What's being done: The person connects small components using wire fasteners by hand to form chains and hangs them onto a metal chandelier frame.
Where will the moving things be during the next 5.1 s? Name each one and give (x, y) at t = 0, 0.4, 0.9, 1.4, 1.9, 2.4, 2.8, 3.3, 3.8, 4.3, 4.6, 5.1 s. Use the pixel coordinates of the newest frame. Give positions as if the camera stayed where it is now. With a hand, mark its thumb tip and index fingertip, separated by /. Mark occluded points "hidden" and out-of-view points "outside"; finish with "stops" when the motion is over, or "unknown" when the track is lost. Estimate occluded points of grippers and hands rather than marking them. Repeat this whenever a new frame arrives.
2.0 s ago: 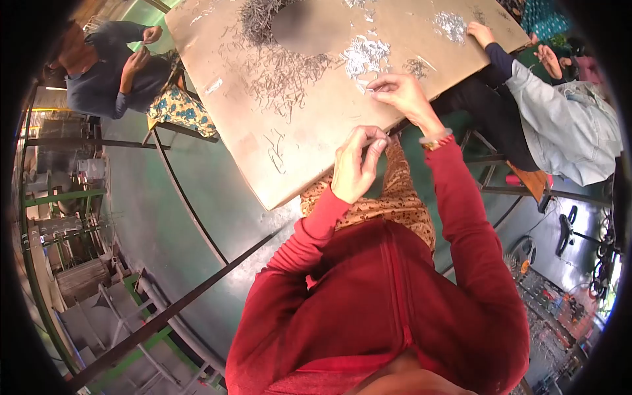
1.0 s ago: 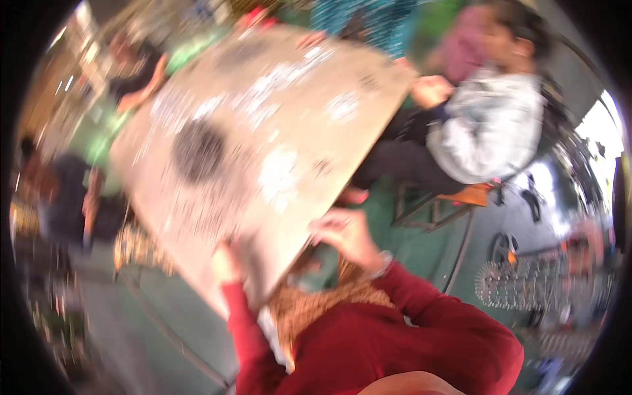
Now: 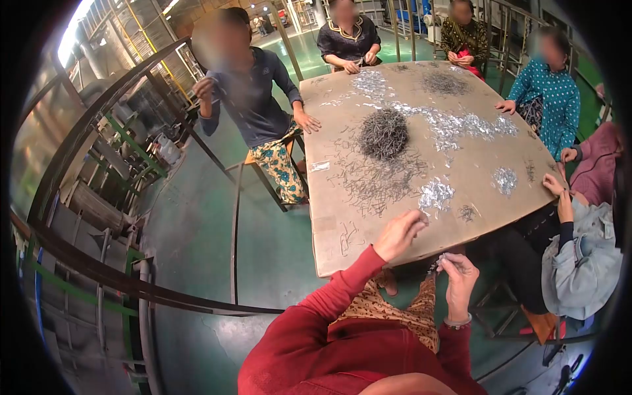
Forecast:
chain of small silver pieces and wire links: (436, 266) (441, 262) (443, 255) (436, 264) (438, 249) (435, 250) (430, 252) (439, 257) (441, 254) (440, 248) (434, 247) (435, 251)
left hand: (421, 224)/(421, 221) (442, 257)/(441, 253) (433, 257)/(437, 255) (429, 265)/(431, 262) (432, 259)/(432, 254) (428, 258)/(427, 254) (412, 244)/(413, 231) (371, 210)/(369, 205) (440, 252)/(441, 249) (434, 251)/(435, 249) (429, 247)/(431, 244) (429, 248)/(430, 244)
right hand: (445, 261)/(446, 255) (445, 260)/(446, 257) (454, 256)/(457, 248) (444, 218)/(440, 214) (445, 245)/(446, 238) (442, 251)/(444, 244) (443, 250)/(444, 242) (448, 254)/(449, 248) (447, 257)/(452, 247) (450, 246)/(456, 236) (426, 218)/(427, 216) (433, 224)/(433, 215)

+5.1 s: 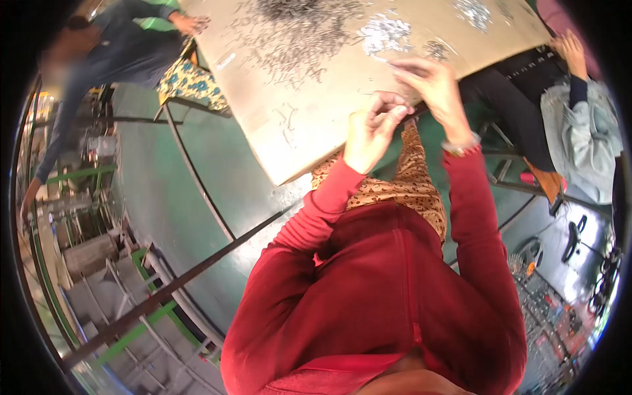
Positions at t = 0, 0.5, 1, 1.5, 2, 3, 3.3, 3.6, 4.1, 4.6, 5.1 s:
chain of small silver pieces and wire links: (413, 115) (415, 104) (400, 110) (411, 128) (419, 118) (406, 108) (408, 109) (403, 114) (412, 129) (428, 142) (426, 128)
left hand: (403, 112)/(402, 105) (409, 110)/(405, 102) (302, 80)/(303, 74) (312, 75)/(312, 74) (414, 123)/(414, 116) (404, 117)/(400, 111) (405, 121)/(402, 115) (399, 127)/(397, 115) (282, 77)/(276, 78) (253, 91)/(250, 90) (246, 99)/(244, 98)
right hand: (397, 74)/(392, 62) (425, 96)/(420, 84) (418, 103)/(418, 92) (431, 118)/(432, 106) (426, 128)/(426, 116) (413, 95)/(409, 70) (416, 103)/(417, 83) (411, 109)/(410, 96) (432, 124)/(432, 115) (449, 130)/(451, 120) (461, 123)/(463, 113)

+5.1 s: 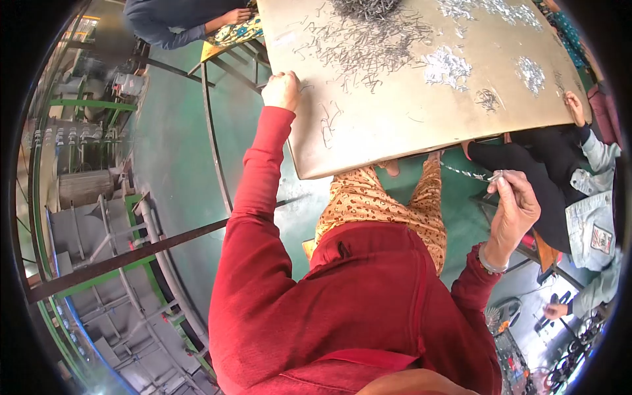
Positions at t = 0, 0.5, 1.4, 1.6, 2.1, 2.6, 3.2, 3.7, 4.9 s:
chain of small silver pieces and wire links: (468, 174) (461, 174) (482, 185) (478, 177) (469, 178) (468, 162) (470, 167) (466, 157) (459, 184)
left hand: (297, 84)/(295, 82) (325, 80)/(323, 73) (474, 180)/(476, 176) (473, 179)/(475, 174) (466, 168)/(468, 165) (454, 161)/(457, 159) (461, 168)/(463, 162) (459, 163)/(457, 155) (366, 110)/(366, 105)
right hand: (499, 180)/(504, 172) (494, 173)/(500, 163) (481, 186)/(485, 178) (476, 183)/(480, 175) (475, 180)/(477, 172) (468, 91)/(464, 75) (458, 99)/(455, 87) (475, 158)/(479, 142) (484, 177)/(491, 165)

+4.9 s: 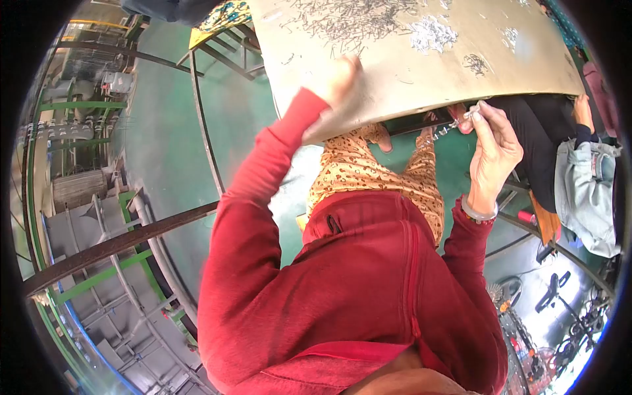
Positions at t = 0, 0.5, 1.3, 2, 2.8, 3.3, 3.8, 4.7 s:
chain of small silver pieces and wire links: (449, 126) (452, 116) (468, 135) (474, 119) (458, 105) (450, 97) (421, 108) (464, 107)
left hand: (351, 70)/(351, 66) (326, 53)/(320, 52) (424, 59)/(423, 59) (467, 115)/(470, 110) (448, 106)/(448, 100) (439, 97)/(438, 92) (337, 60)/(332, 59) (460, 105)/(460, 100)
right hand: (474, 118)/(480, 105) (482, 116)/(487, 105) (482, 132)/(485, 121) (473, 133)/(480, 123) (440, 52)/(437, 48) (461, 93)/(466, 81) (448, 100)/(449, 90) (466, 120)/(469, 112)

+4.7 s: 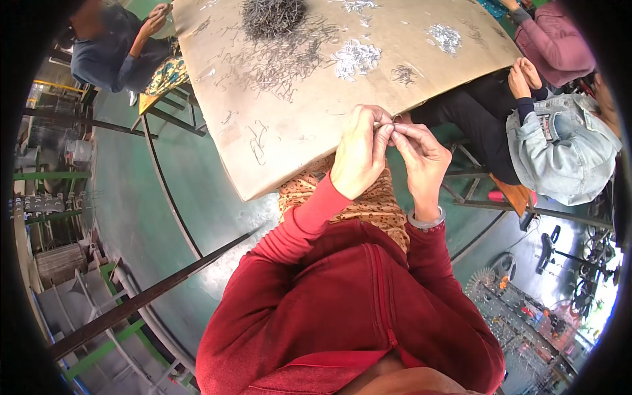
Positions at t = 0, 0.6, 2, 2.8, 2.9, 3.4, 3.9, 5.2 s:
chain of small silver pieces and wire links: (389, 125) (386, 121) hidden (364, 146) (372, 139) (385, 129) (388, 119) (377, 113)
left hand: (385, 125)/(383, 120) (375, 129)/(374, 126) (372, 131)/(369, 122) (279, 86)/(278, 84) (280, 82)/(279, 80) (381, 135)/(378, 127) (378, 126)/(379, 122) (370, 122)/(369, 114)
right hand: (395, 136)/(396, 128) (355, 76)/(352, 71) (392, 120)/(393, 109) (392, 126)/(393, 115) (394, 127)/(394, 116) (392, 138)/(392, 127) (397, 84)/(393, 74) (385, 110)/(384, 95)

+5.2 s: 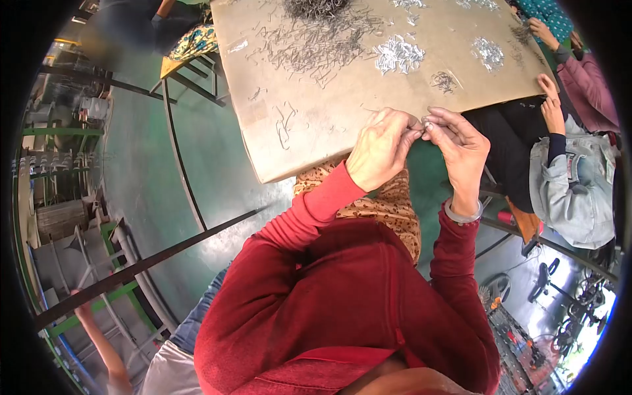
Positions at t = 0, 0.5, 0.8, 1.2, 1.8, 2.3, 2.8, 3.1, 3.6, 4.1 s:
chain of small silver pieces and wire links: (422, 126) (410, 126) (398, 149) (409, 150) (433, 130) (430, 127) (422, 133) (423, 123) (427, 123) (384, 154)
left hand: (412, 135)/(414, 126) (393, 118)/(388, 98) (328, 83)/(323, 77) (371, 88)/(373, 83) (429, 135)/(430, 127) (419, 130)/(421, 129) (413, 134)/(415, 131) (414, 137)/(415, 132) (415, 133)/(410, 127) (311, 93)/(311, 86)
right hand: (431, 125)/(433, 109) (430, 123)/(431, 111) (435, 124)/(435, 111) (441, 131)/(440, 118) (434, 141)/(436, 130) (412, 68)/(413, 63) (413, 72)/(412, 67) (424, 95)/(423, 72) (441, 118)/(446, 98) (428, 131)/(430, 120)

